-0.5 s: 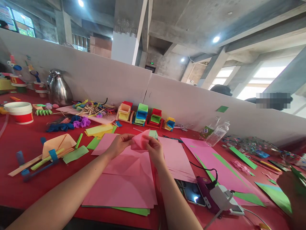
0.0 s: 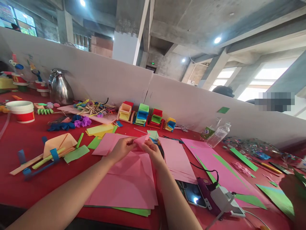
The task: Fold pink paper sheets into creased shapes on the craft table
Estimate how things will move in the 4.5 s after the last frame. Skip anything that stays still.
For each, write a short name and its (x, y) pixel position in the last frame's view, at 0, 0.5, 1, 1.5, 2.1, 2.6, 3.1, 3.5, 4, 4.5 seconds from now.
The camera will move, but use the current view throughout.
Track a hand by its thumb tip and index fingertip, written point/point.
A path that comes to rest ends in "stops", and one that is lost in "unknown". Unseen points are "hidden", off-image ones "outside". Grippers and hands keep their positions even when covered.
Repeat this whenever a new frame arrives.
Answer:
left hand: (139, 144)/(142, 138) (138, 145)/(141, 136) (137, 143)/(140, 135) (137, 141)/(139, 135) (136, 140)/(137, 132) (137, 139)/(137, 133) (136, 140)/(137, 131) (136, 141)/(140, 134) (136, 140)/(139, 136) (135, 138)/(136, 136)
right hand: (142, 144)/(139, 148) (140, 146)/(138, 145) (143, 144)/(141, 141) (143, 144)/(143, 136) (144, 142)/(145, 135) (146, 141)/(151, 129) (143, 144)/(141, 139) (143, 144)/(141, 139) (144, 146)/(142, 135) (144, 144)/(142, 141)

